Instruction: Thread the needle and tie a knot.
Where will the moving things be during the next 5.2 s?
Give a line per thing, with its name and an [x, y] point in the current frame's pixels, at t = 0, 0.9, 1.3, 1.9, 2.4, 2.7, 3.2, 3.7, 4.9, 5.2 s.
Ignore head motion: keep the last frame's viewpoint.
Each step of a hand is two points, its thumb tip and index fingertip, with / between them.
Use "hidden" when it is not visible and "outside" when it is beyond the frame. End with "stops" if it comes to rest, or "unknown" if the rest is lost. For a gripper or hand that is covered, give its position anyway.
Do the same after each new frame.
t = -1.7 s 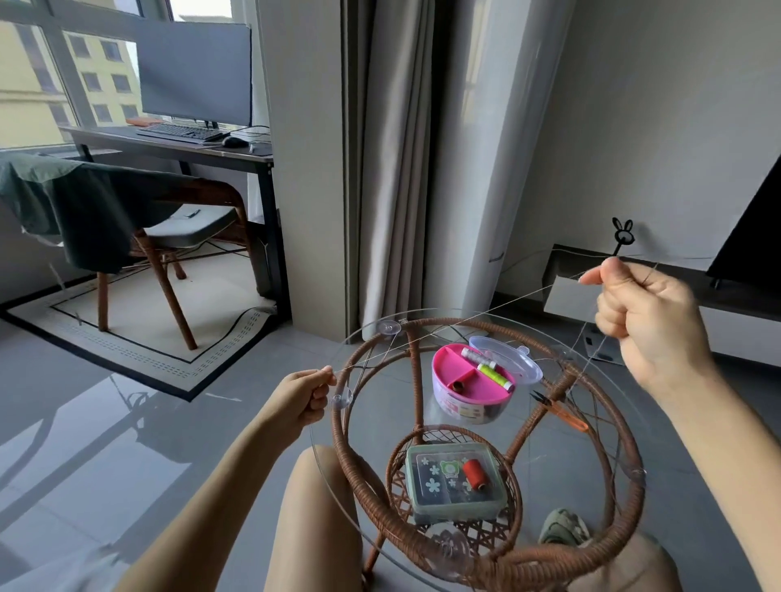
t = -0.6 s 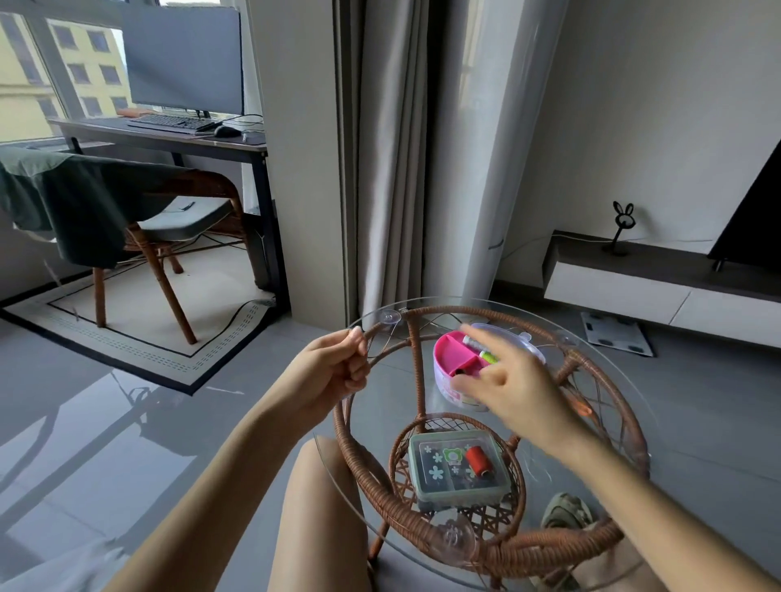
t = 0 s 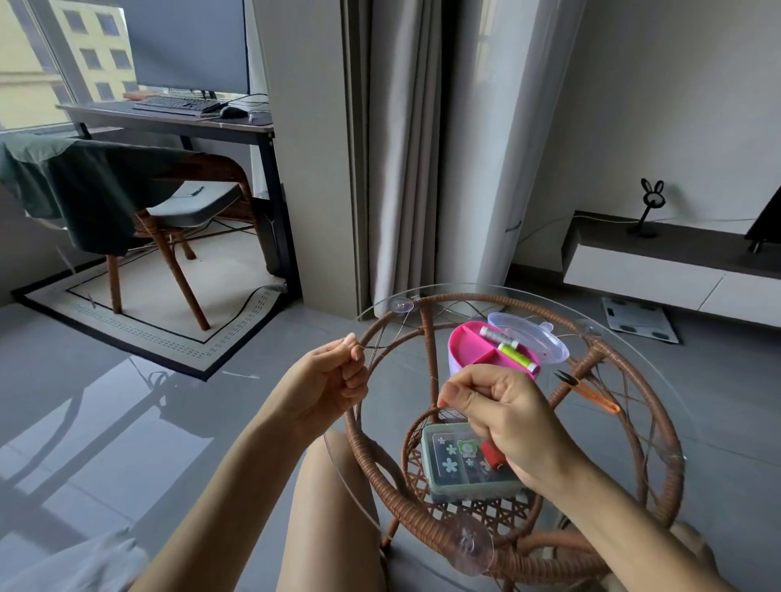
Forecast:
orange thread snips: [591, 393] [591, 393] [591, 393] [591, 393] [591, 393] [591, 393] [594, 383] [560, 400] [543, 405] [539, 404]
length of white thread: [397, 370] [527, 450] [547, 441] [722, 442] [577, 481] [574, 492] [586, 478] hidden hidden hidden
left hand: [361, 345]/[360, 360] [492, 395]/[503, 419] [518, 374]/[520, 391] [564, 295]/[564, 313] [501, 383]/[502, 396] [510, 380]/[513, 392] [496, 386]/[515, 399] [501, 406]/[526, 409] [502, 409]/[525, 406] [516, 412]/[523, 419]
right hand: [439, 385]/[439, 404] [476, 406]/[488, 424] [515, 392]/[527, 408] [675, 348]/[694, 368] [606, 420]/[607, 427] [608, 437]/[608, 439] [595, 383]/[607, 381] [546, 412]/[554, 414] [543, 421]/[554, 425] [534, 418]/[549, 419]

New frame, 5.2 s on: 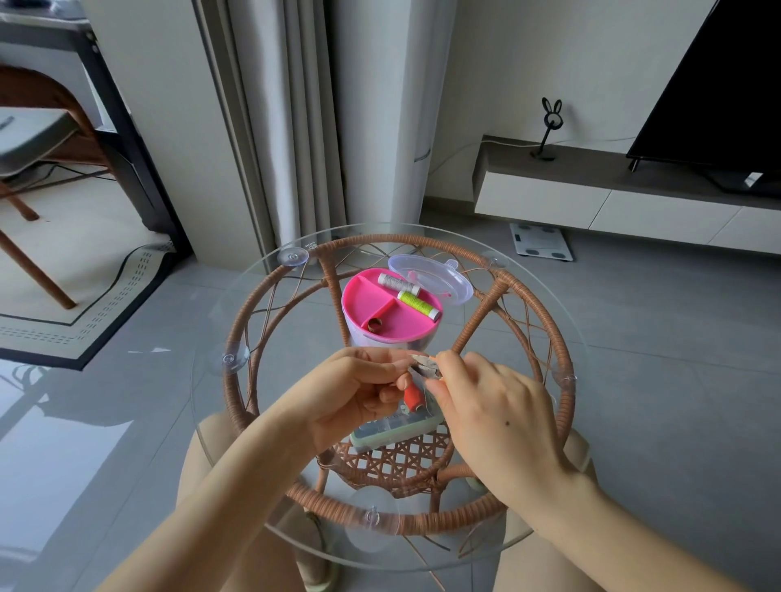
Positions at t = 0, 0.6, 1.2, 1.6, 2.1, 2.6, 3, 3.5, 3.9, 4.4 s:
orange thread snips: [430, 370] [436, 365] [482, 331] [495, 341] [517, 343] stops
length of white thread: hidden hidden [470, 440] [486, 432] [484, 442] [487, 444] [575, 335] [739, 77] [674, 86] [481, 309]
sewing needle: hidden hidden hidden hidden hidden hidden [636, 223] outside outside outside
left hand: [410, 376]/[416, 385] [424, 369]/[431, 383] [408, 380]/[420, 397] [405, 352]/[418, 368] [392, 367]/[400, 378] [399, 375]/[405, 391] [493, 337]/[521, 288] [734, 9]/[780, 48] [457, 171]/[469, 183] [450, 229]/[445, 251]
right hand: [430, 378]/[447, 377] [442, 370]/[457, 375] [466, 333]/[479, 329] [495, 341]/[501, 332] [561, 382]/[594, 415] [518, 377]/[522, 373] [621, 261]/[626, 270] outside outside [440, 266]/[419, 225]

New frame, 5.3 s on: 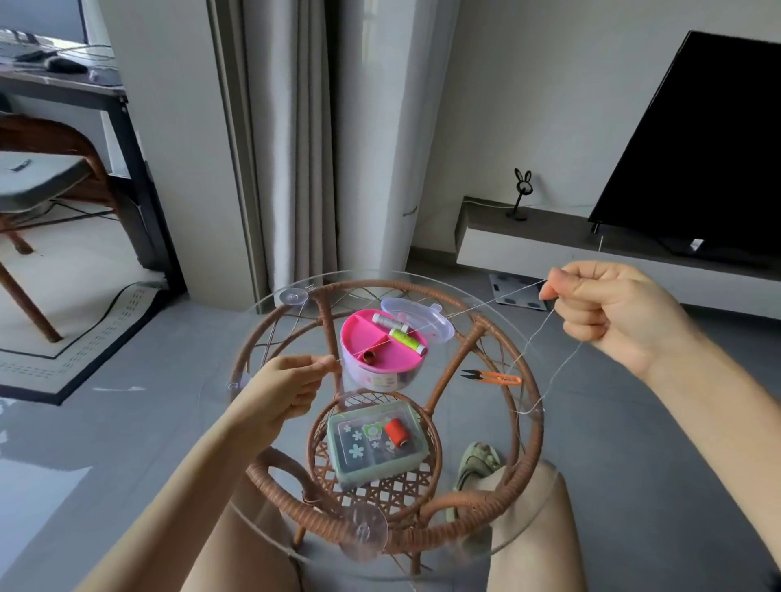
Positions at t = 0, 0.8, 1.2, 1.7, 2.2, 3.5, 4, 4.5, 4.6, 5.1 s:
length of white thread: [470, 309] [447, 429] [445, 436] [409, 427] [421, 424] [417, 389] [453, 371] [441, 380] [426, 401] [427, 411]
left hand: [332, 360]/[342, 372] [266, 376]/[281, 367] [228, 392]/[243, 384] [192, 388]/[206, 380] [176, 351]/[191, 344] [337, 311]/[348, 305] [454, 372]/[457, 375] [418, 367]/[417, 386] [424, 379]/[422, 399] [428, 404]/[432, 424]
right hand: [545, 276]/[548, 298] [512, 382]/[503, 393] [494, 397]/[490, 398] [434, 427]/[436, 429] [454, 414]/[449, 416] [451, 390]/[449, 404] [447, 353]/[449, 370] [458, 388]/[454, 394] [444, 415]/[427, 393] [419, 414]/[418, 419]

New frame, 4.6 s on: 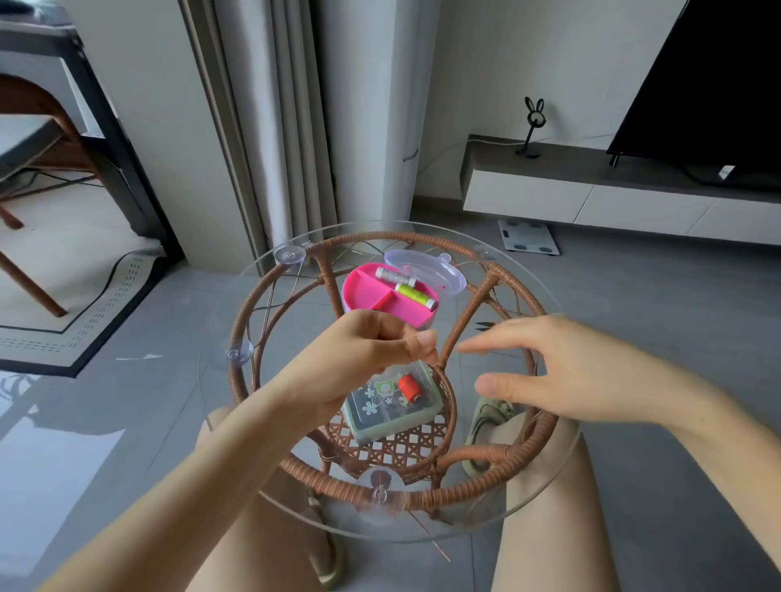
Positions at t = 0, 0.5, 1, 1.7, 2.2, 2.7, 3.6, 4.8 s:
length of white thread: [439, 366] [441, 377] [428, 376] [407, 419] [411, 408] [427, 400] [480, 454] [439, 364]
left hand: [437, 342]/[435, 364] [442, 370]/[448, 390] [408, 387]/[398, 423] [402, 366]/[387, 422] [401, 375]/[395, 435] [381, 380]/[403, 382] [276, 379]/[293, 384] [407, 375]/[409, 391]
right hand: [461, 382]/[440, 356] [433, 381]/[432, 386] [489, 356]/[470, 363] [417, 417]/[421, 358] [415, 404]/[420, 416] [465, 381]/[459, 399] [484, 368]/[490, 377] [469, 353]/[485, 375]

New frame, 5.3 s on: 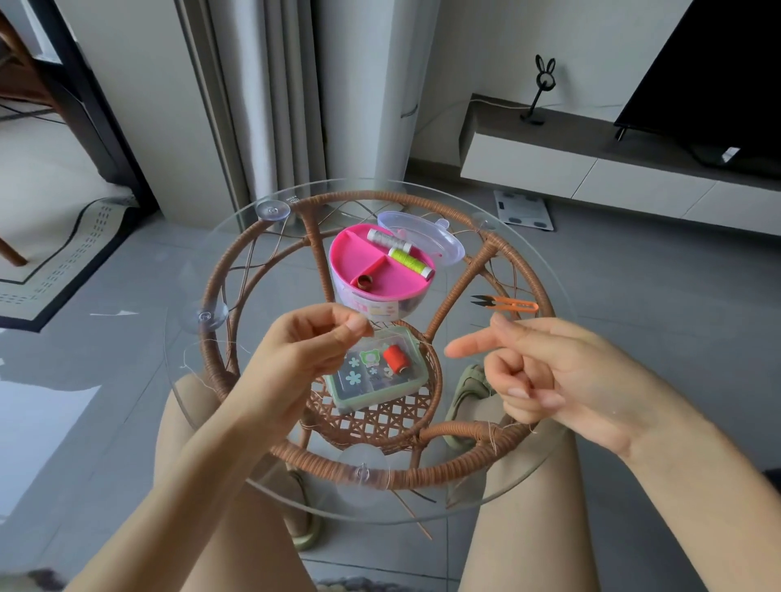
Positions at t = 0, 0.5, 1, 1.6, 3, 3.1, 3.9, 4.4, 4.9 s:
length of white thread: [415, 354] [372, 356] [348, 350] [337, 352] [419, 277] [408, 290] [393, 281] [411, 260] [404, 266]
left hand: [372, 327]/[375, 337] [276, 304]/[289, 306] [268, 298]/[282, 309] [266, 296]/[272, 310] [418, 272]/[426, 284] [404, 261]/[416, 273] [287, 202]/[293, 229] [230, 195]/[239, 218] [185, 216]/[200, 234]
right hand: [484, 325]/[442, 358] [476, 336]/[443, 324] [415, 390]/[412, 371] [392, 387]/[400, 386] [419, 276]/[392, 240] [385, 323]/[365, 292] [486, 309]/[465, 331] [574, 307]/[566, 344] [585, 287]/[600, 343]

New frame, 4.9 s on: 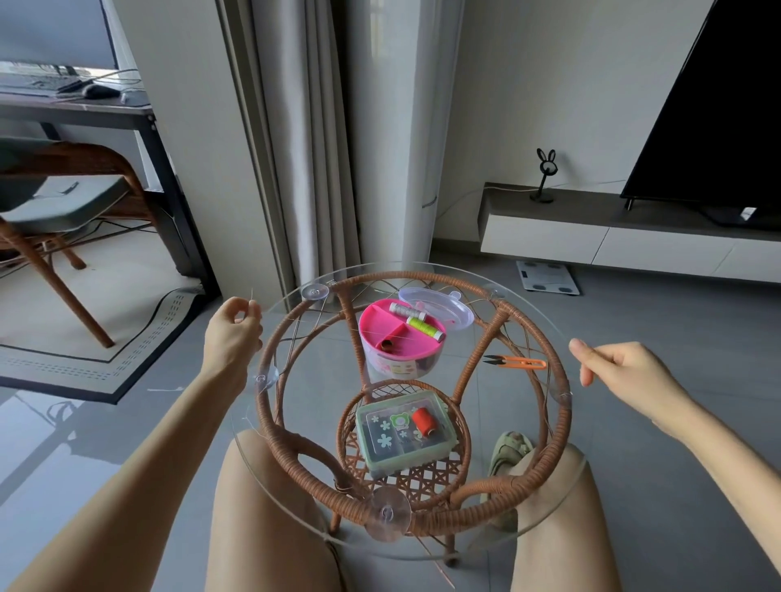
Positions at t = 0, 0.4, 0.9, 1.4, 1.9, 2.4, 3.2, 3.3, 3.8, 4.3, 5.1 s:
length of white thread: [415, 330] [409, 336] [413, 348] [380, 295] [315, 295] [332, 293] [399, 329] [395, 327] [449, 278] [460, 289] [422, 296]
sewing needle: [253, 294] [241, 303] [239, 296] [272, 291] [313, 283] [341, 292] [416, 260] [414, 254] [408, 220] [440, 190] hidden
left hand: [254, 300]/[264, 312] [244, 309]/[253, 318] [241, 301]/[252, 311] [298, 277]/[303, 291] [307, 278]/[308, 292] [312, 304]/[312, 311] [307, 330]/[313, 334] [308, 328]/[321, 329] [388, 307]/[409, 306] [425, 372]/[429, 383] [390, 311]/[391, 317]
right hand: [567, 340]/[588, 389] [571, 345]/[590, 393] [592, 369]/[609, 403] [462, 295]/[455, 316] [313, 293]/[306, 307] [352, 287]/[345, 300] [432, 267]/[424, 279] [432, 260]/[422, 271] [427, 228]/[417, 242] [456, 202]/[447, 217] [455, 271]/[461, 289]

